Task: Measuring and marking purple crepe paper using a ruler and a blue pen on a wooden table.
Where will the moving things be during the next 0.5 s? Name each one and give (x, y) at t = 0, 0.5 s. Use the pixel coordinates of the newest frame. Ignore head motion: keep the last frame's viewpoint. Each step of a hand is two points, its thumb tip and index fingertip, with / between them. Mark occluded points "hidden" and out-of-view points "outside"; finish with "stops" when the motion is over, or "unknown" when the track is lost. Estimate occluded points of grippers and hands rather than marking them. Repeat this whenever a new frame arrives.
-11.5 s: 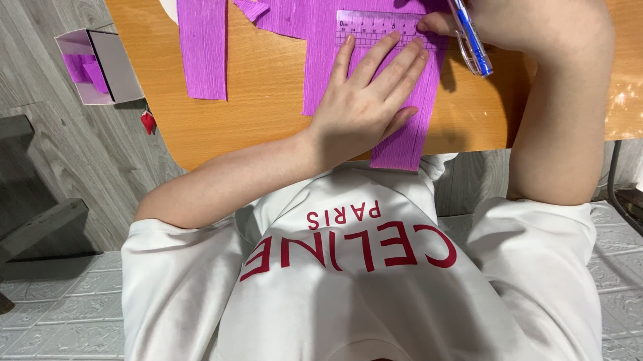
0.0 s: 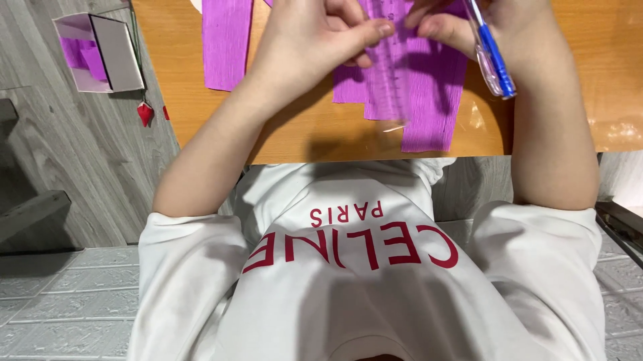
clear plastic ruler: (388, 58) (408, 45)
blue pen: (488, 46) (507, 45)
left hand: (394, 27)/(369, 43) (385, 6)/(370, 7)
right hand: (417, 28)/(416, 21) (422, 35)/(424, 8)

